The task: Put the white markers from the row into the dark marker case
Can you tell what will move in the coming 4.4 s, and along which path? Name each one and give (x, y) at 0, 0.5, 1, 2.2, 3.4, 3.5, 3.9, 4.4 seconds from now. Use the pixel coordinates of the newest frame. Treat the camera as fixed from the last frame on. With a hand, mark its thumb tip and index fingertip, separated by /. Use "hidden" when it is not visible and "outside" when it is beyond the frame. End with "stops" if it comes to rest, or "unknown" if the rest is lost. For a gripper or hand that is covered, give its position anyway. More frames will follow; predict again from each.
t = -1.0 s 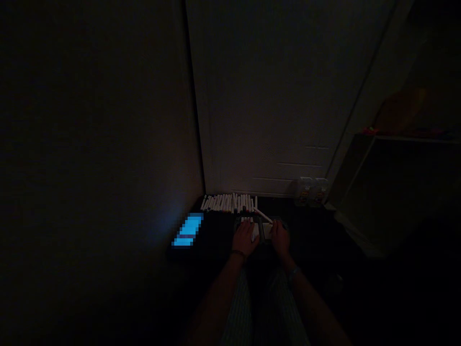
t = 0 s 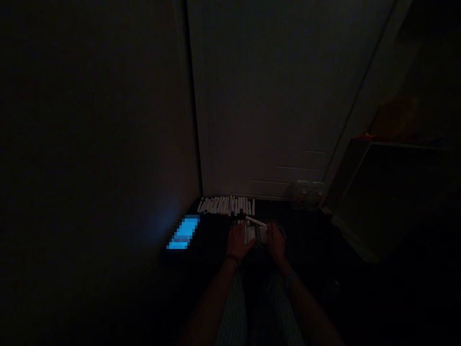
left hand: (254, 238)/(246, 223) (244, 230)/(244, 223) (244, 231)/(246, 229) (244, 231)/(246, 230) (242, 232)/(244, 229) (242, 232)/(244, 229) (242, 231)/(242, 228) (243, 230)/(244, 232)

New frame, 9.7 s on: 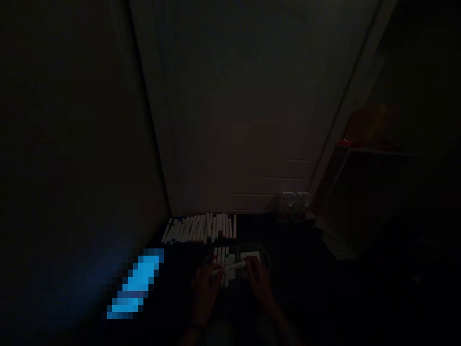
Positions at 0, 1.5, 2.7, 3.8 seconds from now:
white marker: (232, 267) (239, 258) (246, 259) (236, 266)
left hand: (223, 271)/(223, 268) (217, 267)/(221, 260) (215, 253)/(219, 247) (224, 269)/(226, 268)
right hand: (251, 263)/(246, 262) (262, 261)/(260, 258) (264, 259)/(261, 256) (249, 264)/(245, 262)

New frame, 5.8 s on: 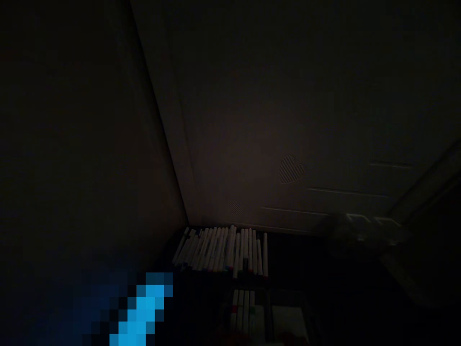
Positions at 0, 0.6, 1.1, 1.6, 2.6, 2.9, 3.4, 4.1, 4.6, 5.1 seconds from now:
white marker: hidden hidden (266, 335) outside (266, 343) (268, 334) (280, 335) (277, 328) (281, 315) outside

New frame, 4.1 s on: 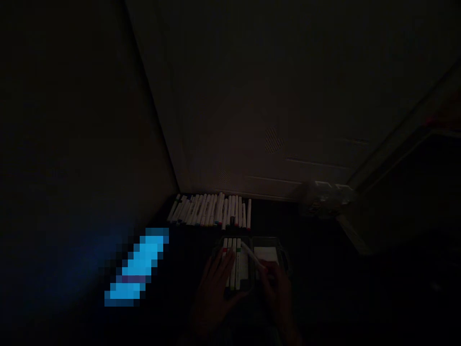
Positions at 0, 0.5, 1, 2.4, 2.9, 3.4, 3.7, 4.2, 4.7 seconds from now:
white marker: (254, 258) (257, 250) (243, 279) hidden hidden (239, 266) stops
left hand: (243, 289)/(238, 256) (235, 283)/(227, 253) (228, 289)/(235, 277) unknown
right hand: (263, 269)/(260, 263) (273, 267)/(267, 260) (257, 278)/(251, 275) unknown

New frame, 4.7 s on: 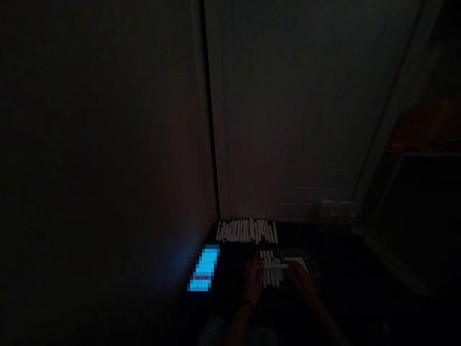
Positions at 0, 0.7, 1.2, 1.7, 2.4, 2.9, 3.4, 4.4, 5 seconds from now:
white marker: (275, 266) (276, 267) (275, 263) (274, 263) (278, 260) (282, 254) (278, 262) stops
left hand: (262, 266)/(265, 264) (263, 265)/(265, 263) (264, 266)/(265, 263) (261, 264)/(261, 262) (262, 265)/(263, 260) (265, 265)/(264, 261) (265, 264)/(262, 255) (269, 268)/(269, 265) (269, 268)/(270, 263)
right hand: (290, 268)/(285, 263) (292, 265)/(286, 263) (293, 265)/(287, 261) (291, 266)/(285, 261) (296, 263)/(292, 259) (301, 260)/(296, 256) (294, 263)/(289, 260) stops

